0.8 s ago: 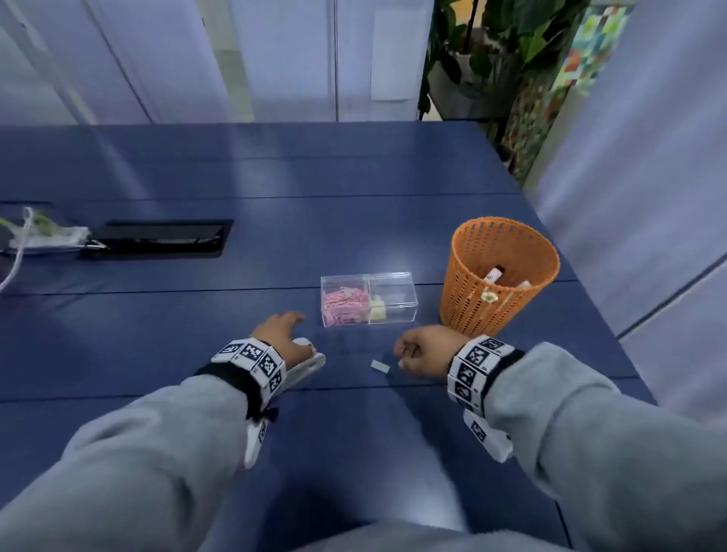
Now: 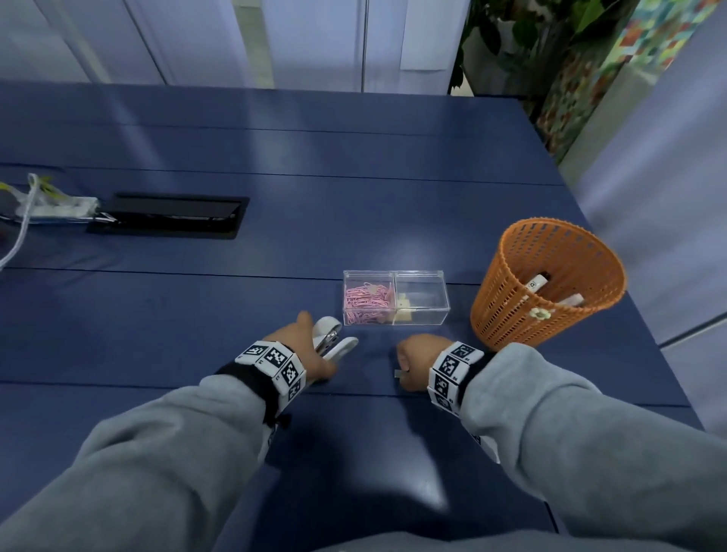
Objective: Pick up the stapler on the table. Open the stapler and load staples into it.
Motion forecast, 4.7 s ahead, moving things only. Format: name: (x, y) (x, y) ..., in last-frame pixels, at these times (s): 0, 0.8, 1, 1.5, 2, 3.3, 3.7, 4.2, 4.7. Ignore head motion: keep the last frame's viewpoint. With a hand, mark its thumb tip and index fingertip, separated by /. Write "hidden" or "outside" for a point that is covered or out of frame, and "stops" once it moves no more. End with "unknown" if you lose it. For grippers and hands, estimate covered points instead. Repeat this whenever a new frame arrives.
white stapler: (329, 343) (354, 357) (360, 355) (347, 360) (349, 364) (351, 370) (350, 370) (365, 371) (370, 369)
strip of staples: (399, 373) hidden hidden hidden hidden (365, 363) (362, 362) (370, 363) (370, 363)
left hand: (339, 365)/(312, 335) (352, 369)/(343, 342) (361, 368)/(355, 342) (306, 341)/(316, 332) (314, 370)/(333, 347) (337, 370)/(356, 351) (336, 370)/(357, 352) (336, 372)/(357, 354) (336, 370)/(365, 349)
right hand: (405, 378)/(407, 372) (379, 380)/(376, 344) (376, 380)/(376, 356) (384, 371)/(382, 350) (382, 372)/(380, 351) (369, 367)/(365, 361) (366, 362)/(363, 360) (382, 363)/(381, 342) (432, 391)/(436, 375)

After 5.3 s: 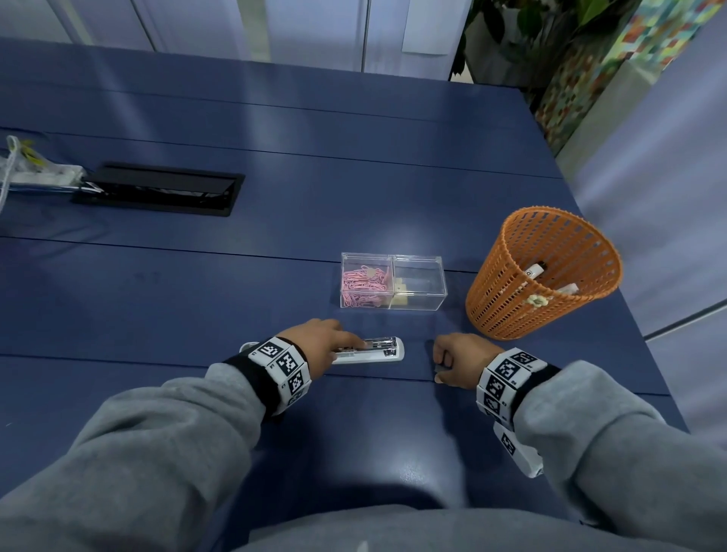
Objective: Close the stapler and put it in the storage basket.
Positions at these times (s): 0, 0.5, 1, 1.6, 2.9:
white stapler: (368, 351) (365, 350) (350, 350) (347, 350) (380, 342)
left hand: (335, 347)/(368, 340) (335, 353)/(357, 322) (320, 358)/(332, 335) (285, 362)/(285, 344) (369, 350)/(374, 328)
right hand: (437, 377)/(439, 363) (394, 336)/(391, 330) (382, 341)/(375, 333) (391, 354)/(390, 342) (391, 360)/(396, 343)

